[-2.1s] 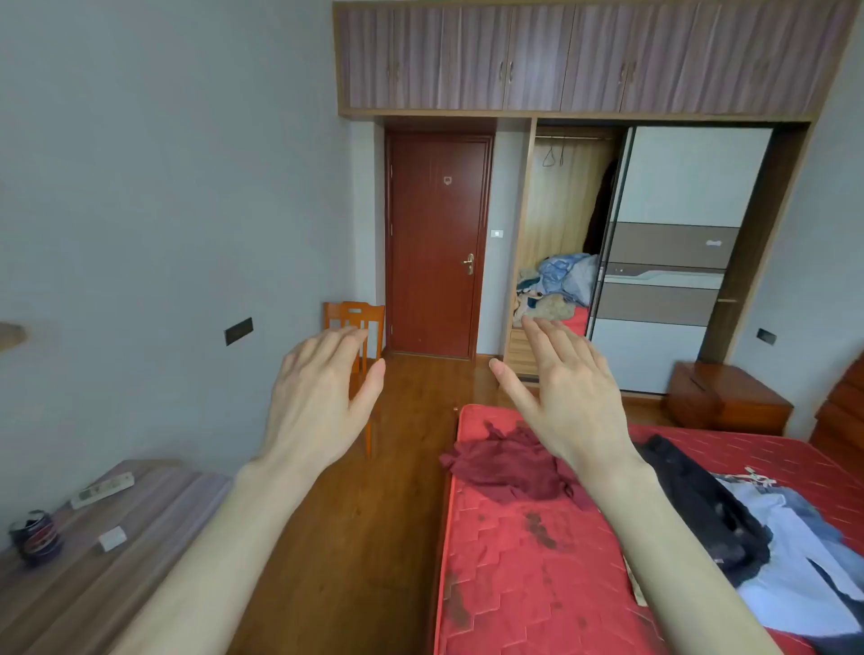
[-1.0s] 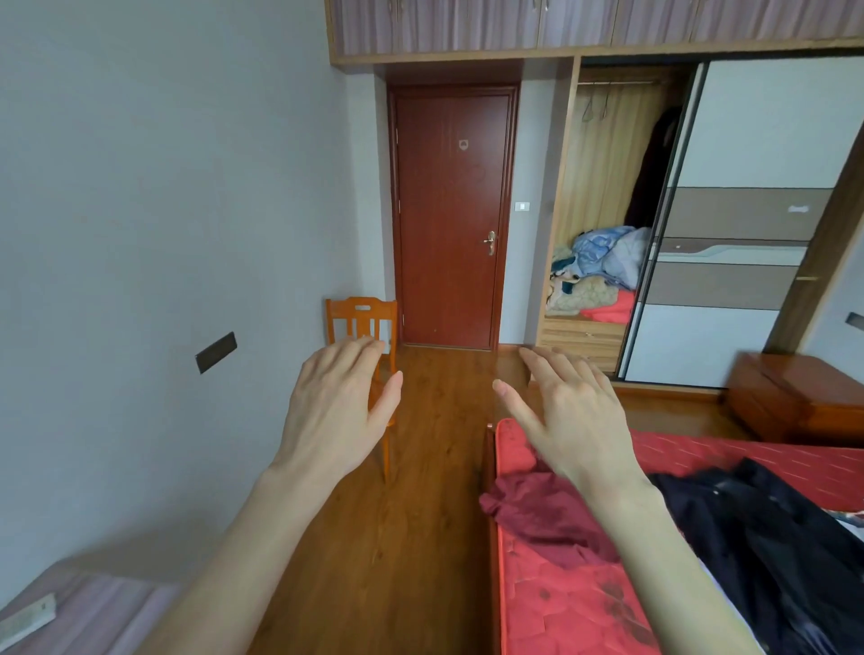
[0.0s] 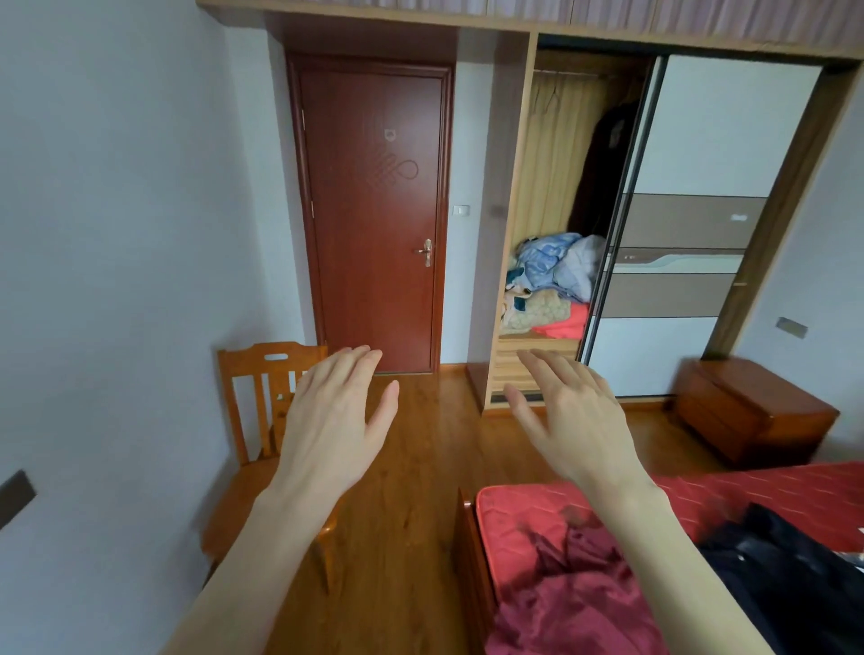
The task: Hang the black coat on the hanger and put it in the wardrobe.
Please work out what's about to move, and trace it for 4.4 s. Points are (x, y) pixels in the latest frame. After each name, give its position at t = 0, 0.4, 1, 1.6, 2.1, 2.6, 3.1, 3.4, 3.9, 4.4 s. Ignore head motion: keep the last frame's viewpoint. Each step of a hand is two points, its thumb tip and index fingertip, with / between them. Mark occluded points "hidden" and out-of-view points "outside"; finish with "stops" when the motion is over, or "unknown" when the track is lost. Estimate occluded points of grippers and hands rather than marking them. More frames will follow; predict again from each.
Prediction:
left hand: (392, 382)/(376, 355) (414, 319)/(403, 304) (437, 260)/(430, 255) (444, 241)/(441, 237) (471, 235)/(471, 233) (529, 232)/(531, 229) (591, 240)/(596, 239) (632, 243)/(641, 241) (688, 258)/(703, 259) (738, 291)/(757, 295)
right hand: (515, 388)/(527, 360) (485, 319)/(497, 305) (482, 265)/(492, 256) (480, 246)/(489, 240) (502, 241)/(515, 237) (557, 240)/(571, 235) (616, 254)/(633, 252) (651, 257)/(670, 257) (697, 270)/(718, 270) (734, 300)/(752, 304)

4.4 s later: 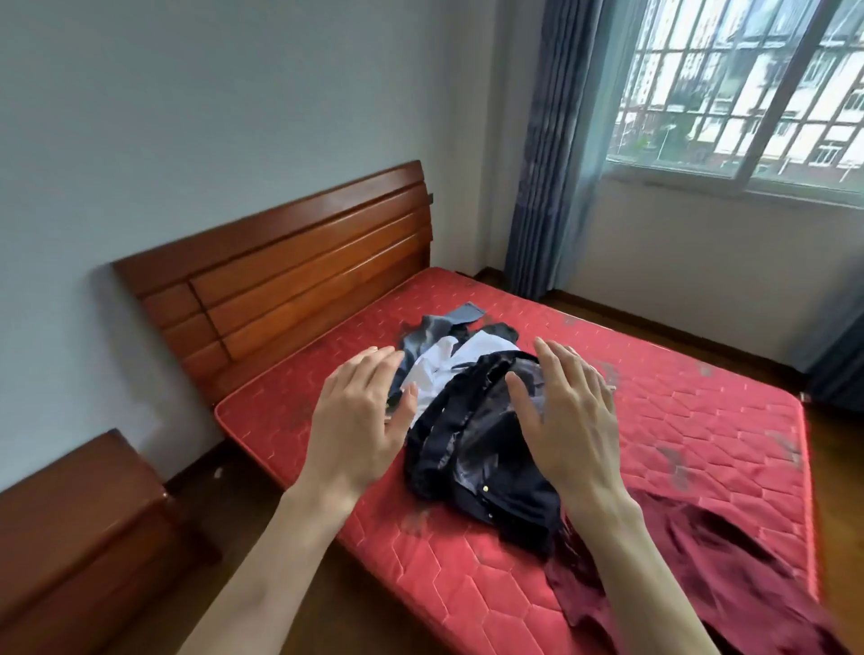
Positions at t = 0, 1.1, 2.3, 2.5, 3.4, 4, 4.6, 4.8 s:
black coat: (483, 439) (483, 439) (483, 439) (483, 439) (521, 434) (521, 424) (509, 401) (508, 395)
left hand: (410, 384)/(396, 357) (500, 292)/(497, 281) (510, 330)/(511, 330) (515, 342)/(515, 340) (500, 369)/(507, 357) (507, 360)/(502, 357) (482, 316)/(487, 315) (480, 307)/(486, 302)
right hand: (514, 378)/(543, 345) (567, 303)/(589, 291) (558, 350)/(570, 348) (560, 361)/(572, 359) (572, 391)/(581, 388) (588, 372)/(591, 376) (596, 345)/(603, 347) (600, 347)/(607, 348)

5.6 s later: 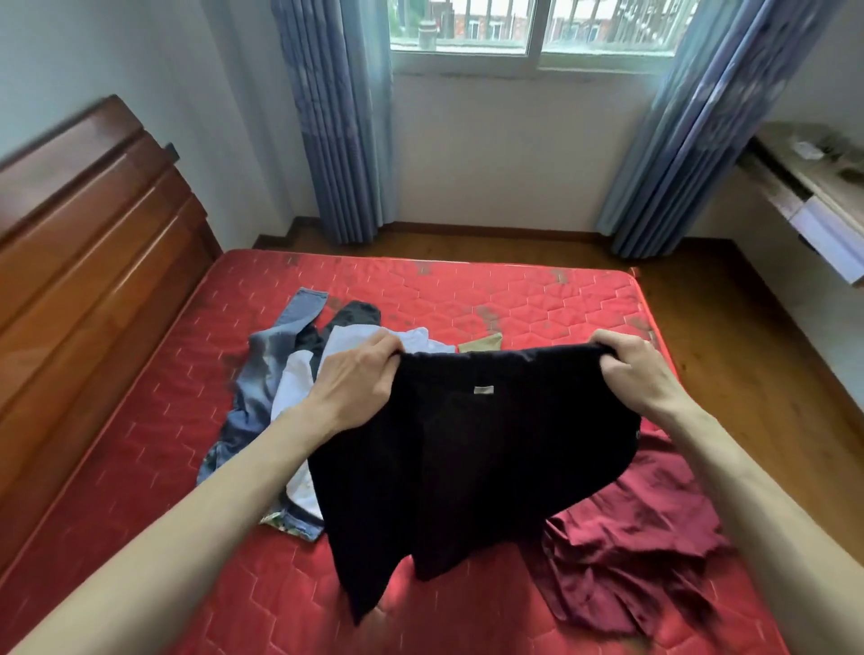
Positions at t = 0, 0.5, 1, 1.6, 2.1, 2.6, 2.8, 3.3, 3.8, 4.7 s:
black coat: (459, 452) (476, 457) (487, 446) (572, 486) outside outside hidden hidden hidden hidden
left hand: (397, 353)/(400, 355) (410, 342)/(402, 344) (420, 316)/(421, 323) (532, 343)/(526, 341) (836, 494)/(847, 481) outside unknown
right hand: (608, 361)/(591, 367) (588, 382)/(581, 360) (590, 387)/(606, 384) (727, 447)/(759, 451) outside unknown

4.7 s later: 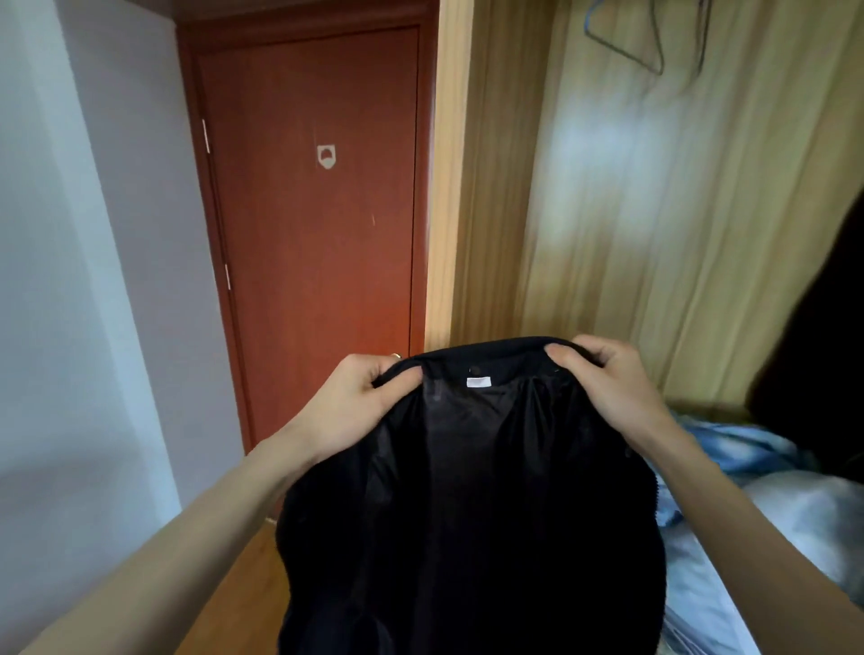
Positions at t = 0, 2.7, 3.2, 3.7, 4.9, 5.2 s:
black coat: (473, 513) (523, 217) (537, 241) (537, 320) (420, 639) outside
blue wire hanger: (628, 30) (639, 2) (651, 24) (712, 227) (583, 527) (505, 553)
left hand: (422, 373)/(388, 408) (567, 99)/(539, 116) (584, 105)/(549, 124) (574, 150)/(528, 184) (462, 389)/(421, 429) (439, 439)/(410, 472)
right hand: (548, 344)/(567, 375) outside (602, 35)/(610, 39) (639, 205)/(636, 230) (488, 419)/(496, 469) (448, 441)/(462, 490)

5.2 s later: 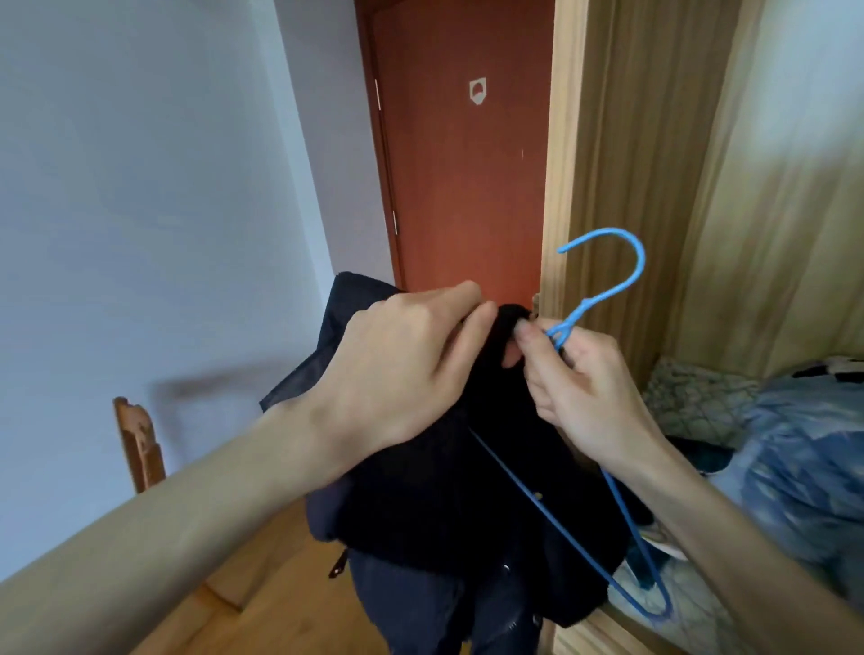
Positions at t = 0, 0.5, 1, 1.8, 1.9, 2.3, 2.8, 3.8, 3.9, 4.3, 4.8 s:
black coat: (445, 486) (416, 502) (391, 538) (277, 560) (262, 562) (262, 537) (292, 523) (381, 553) (387, 556) (420, 560) (519, 514)
blue wire hanger: (527, 392) (502, 411) (453, 393) (220, 411) (204, 414) (191, 408) (281, 370) (352, 379) (363, 382) (419, 386) (534, 354)
left hand: (493, 306)/(472, 337) (455, 351)/(432, 352) (399, 331)/(388, 347) (140, 363)/(146, 368) (139, 368)/(130, 373) (150, 396)/(94, 412) (235, 356)/(190, 375) (295, 373)/(285, 363) (296, 369)/(277, 385) (360, 371)/(328, 371) (482, 321)/(436, 354)
right hand: (521, 327)/(533, 375) (490, 333)/(487, 377) (416, 486)/(430, 449) (441, 393)/(446, 405) (443, 374)/(459, 389) (421, 311)/(432, 314) (404, 323)/(393, 324) (433, 346)/(429, 333) (447, 352)/(443, 345) (516, 384)/(538, 377) (642, 349)/(675, 350)

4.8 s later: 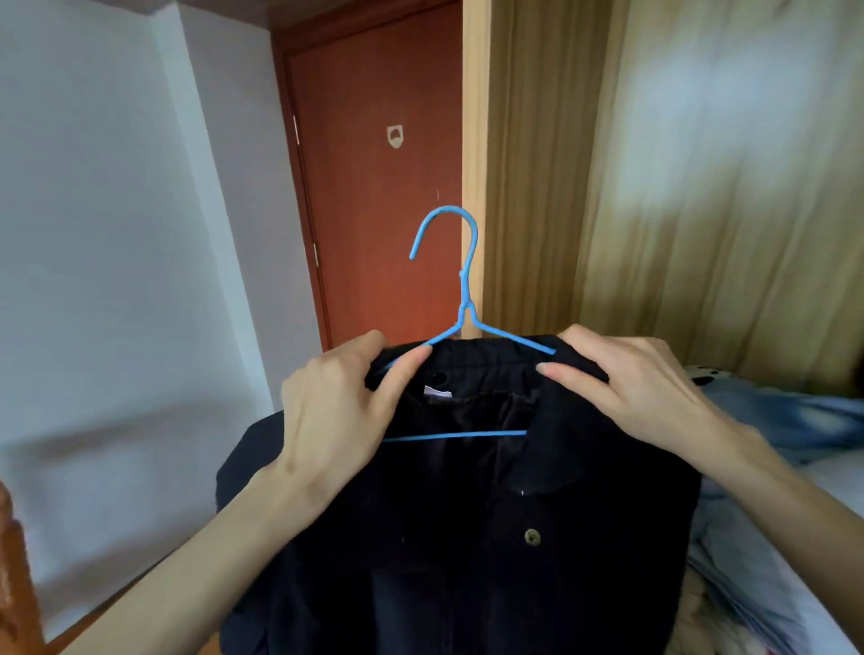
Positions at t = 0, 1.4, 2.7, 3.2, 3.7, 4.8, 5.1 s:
black coat: (459, 520) (743, 156) (652, 86) (691, 63) (698, 57) (667, 122) (667, 122)
blue wire hanger: (463, 375) (736, 11) outside outside outside outside outside
left hand: (418, 348)/(376, 381) (688, 3)/(668, 44) outside outside outside (639, 59)/(638, 34) (612, 181)/(606, 153)
right hand: (548, 366)/(572, 365) outside outside outside outside (707, 21)/outside (707, 192)/(732, 135)

